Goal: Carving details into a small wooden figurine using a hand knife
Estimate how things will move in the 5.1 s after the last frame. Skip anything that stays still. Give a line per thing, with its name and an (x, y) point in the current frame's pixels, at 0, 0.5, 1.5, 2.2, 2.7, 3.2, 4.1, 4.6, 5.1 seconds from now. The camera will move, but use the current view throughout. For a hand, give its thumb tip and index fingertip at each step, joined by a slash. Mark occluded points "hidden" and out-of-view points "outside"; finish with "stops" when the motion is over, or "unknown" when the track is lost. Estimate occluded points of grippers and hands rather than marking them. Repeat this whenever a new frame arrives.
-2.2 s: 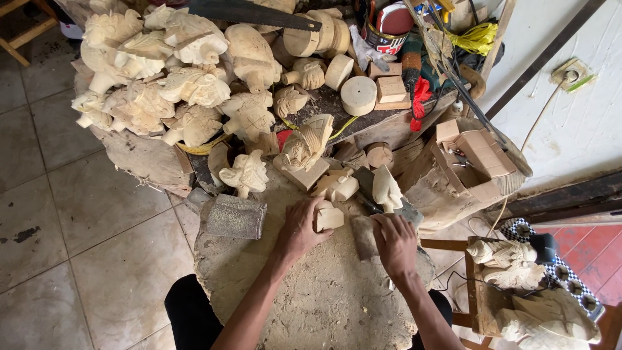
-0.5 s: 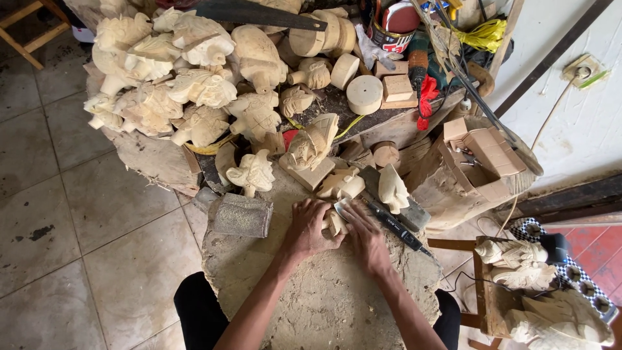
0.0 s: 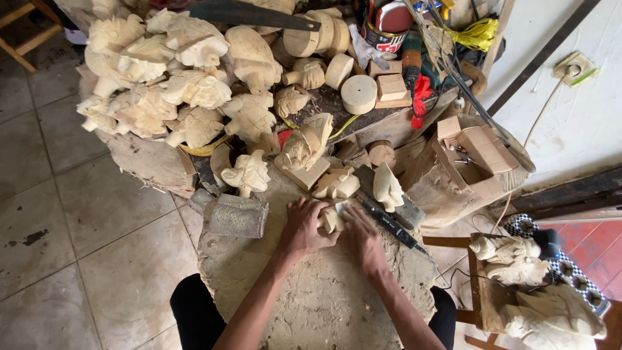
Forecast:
left hand: (336, 235)/(328, 208) (336, 236)/(331, 207) (341, 237)/(334, 202) (347, 236)/(331, 205) (348, 238)/(332, 208) (346, 235)/(333, 211) stops
right hand: (348, 225)/(340, 215) (350, 224)/(344, 213) (345, 232)/(334, 214) (338, 229)/(333, 213) (340, 227)/(335, 214) (349, 228)/(342, 211) (343, 224)/(339, 228) (353, 226)/(348, 210) (350, 226)/(345, 208)

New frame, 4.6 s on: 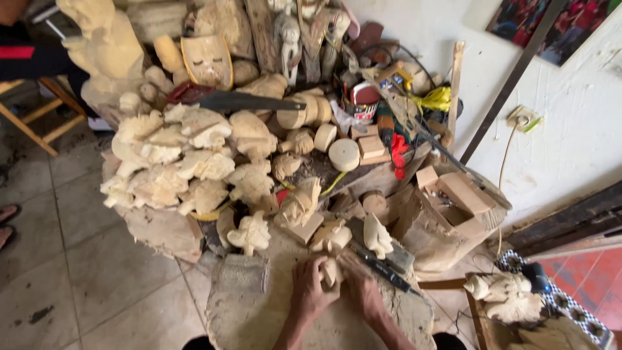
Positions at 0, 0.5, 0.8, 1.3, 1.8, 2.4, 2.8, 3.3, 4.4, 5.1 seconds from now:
left hand: (338, 282)/(326, 258) (339, 281)/(328, 259) (340, 284)/(326, 257) (341, 284)/(326, 259) (341, 279)/(326, 257) (341, 280)/(327, 257) (342, 287)/(326, 257) (341, 281)/(327, 257) (340, 280)/(328, 252) (321, 263)/(323, 251)
right hand: (345, 273)/(339, 258) (344, 273)/(337, 256) (341, 281)/(331, 261) (337, 283)/(324, 267) (336, 285)/(325, 269) (341, 272)/(335, 256) (342, 283)/(327, 268) (345, 284)/(334, 263) (350, 286)/(334, 267) (357, 263)/(351, 251)

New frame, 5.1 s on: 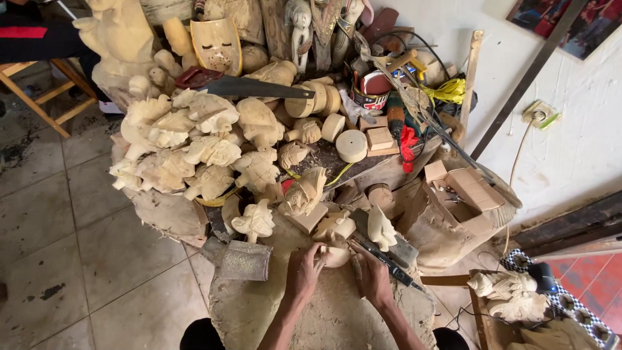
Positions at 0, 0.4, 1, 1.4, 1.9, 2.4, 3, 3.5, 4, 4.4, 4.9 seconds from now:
small piece of sandpaper: (356, 261) (346, 248) hidden hidden hidden hidden hidden hidden hidden hidden hidden
left hand: (323, 254)/(324, 243) (331, 260)/(322, 236) (347, 275)/(330, 247) stops
right hand: (358, 255)/(353, 243) (353, 259)/(346, 247) (343, 264)/(333, 251) (339, 263)/(328, 252) (339, 263)/(332, 250) (346, 271)/(334, 255) (345, 263)/(338, 252) (356, 266)/(335, 255) (348, 262)/(339, 249) (340, 267)/(330, 256) (342, 258)/(335, 267)

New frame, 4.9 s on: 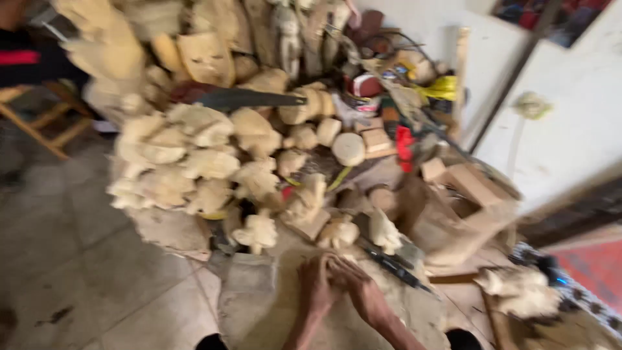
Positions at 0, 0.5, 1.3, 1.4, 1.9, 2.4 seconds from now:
right hand: (340, 266)/(334, 275) (335, 272)/(327, 261) (337, 277)/(326, 264) (337, 278)/(324, 266) (343, 274)/(332, 263) (337, 275)/(328, 265)

